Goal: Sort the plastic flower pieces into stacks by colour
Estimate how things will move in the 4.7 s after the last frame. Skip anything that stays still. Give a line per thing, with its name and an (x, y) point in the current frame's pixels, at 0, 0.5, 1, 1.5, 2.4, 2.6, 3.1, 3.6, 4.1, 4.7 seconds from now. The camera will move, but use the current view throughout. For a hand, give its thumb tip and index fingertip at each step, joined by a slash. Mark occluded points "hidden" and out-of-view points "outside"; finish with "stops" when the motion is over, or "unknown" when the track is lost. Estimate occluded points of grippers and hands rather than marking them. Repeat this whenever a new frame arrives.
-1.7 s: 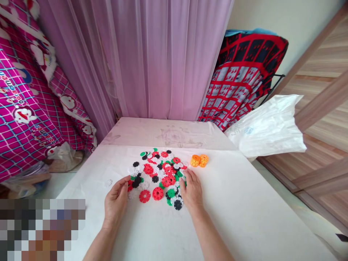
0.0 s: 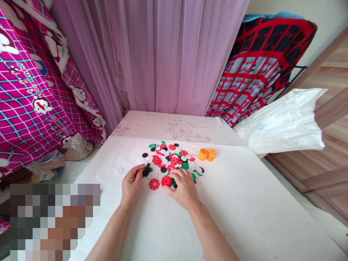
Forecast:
red plastic flower piece: (175, 160) (175, 160) (175, 160) (175, 160) (175, 160) (175, 160) (176, 160) (167, 180) stops
right hand: (166, 184)/(167, 179) (166, 185)/(167, 179) (173, 172)/(170, 163) (175, 174)/(175, 166) (172, 177)/(172, 171) (176, 163)/(178, 161) (174, 164)/(177, 159) (166, 185)/(166, 178) (166, 186)/(167, 180) (168, 179)/(169, 172)

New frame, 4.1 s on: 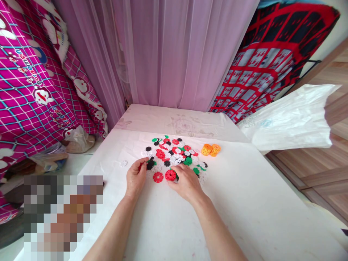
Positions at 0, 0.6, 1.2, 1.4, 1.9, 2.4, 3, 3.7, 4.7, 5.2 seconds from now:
red plastic flower piece: (187, 148) (187, 148) (187, 148) (187, 148) (191, 155) (176, 169) (171, 175) stops
red plastic flower piece: hidden hidden hidden (186, 171) (186, 171) hidden hidden (187, 171) (186, 167) (173, 172)
right hand: (170, 179)/(170, 173) (171, 172)/(172, 165) (177, 169)/(174, 165) (187, 169)/(182, 170) (186, 157)/(189, 154) (174, 174)/(173, 162) (170, 178)/(167, 165) (188, 175)/(188, 171) (185, 171)/(186, 166) (173, 178)/(173, 169)

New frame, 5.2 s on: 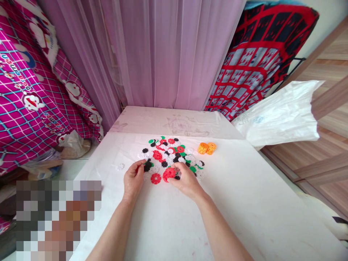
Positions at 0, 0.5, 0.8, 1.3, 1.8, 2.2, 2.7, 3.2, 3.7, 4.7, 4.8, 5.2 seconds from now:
left hand: (143, 164)/(145, 161) (143, 166)/(147, 162) (148, 181)/(155, 175) (156, 187)/(161, 177) (158, 187)/(163, 177) (158, 185)/(162, 177) (159, 185)/(163, 177) (158, 185)/(163, 177) (161, 183)/(162, 178) (137, 174)/(137, 167) (132, 172)/(135, 167) (125, 169)/(127, 162)
right hand: (170, 179)/(171, 170) (175, 178)/(172, 172) (179, 177)/(173, 168) (178, 179)/(172, 171) (179, 180)/(174, 178) (178, 179)/(174, 175) (179, 180)/(175, 179) (178, 180)/(175, 179) (174, 180)/(173, 177) (181, 177)/(177, 177) (181, 177)/(176, 177) (146, 174)/(148, 168)

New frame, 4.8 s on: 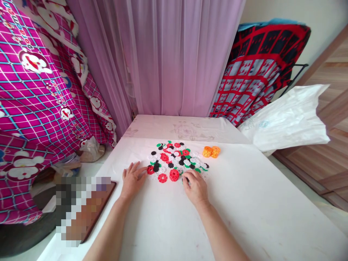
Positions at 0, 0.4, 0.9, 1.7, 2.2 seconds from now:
red plastic flower piece: (150, 170) (150, 170) (149, 169) (182, 166) (175, 172)
left hand: (142, 172)/(145, 168) (136, 168)/(138, 163) (136, 169)/(140, 160) (142, 172)/(143, 162) (144, 162)/(145, 155)
right hand: (186, 177)/(182, 177) (155, 173)/(156, 168) (148, 170)/(152, 166) (181, 169)/(181, 164) (176, 175)/(174, 170)

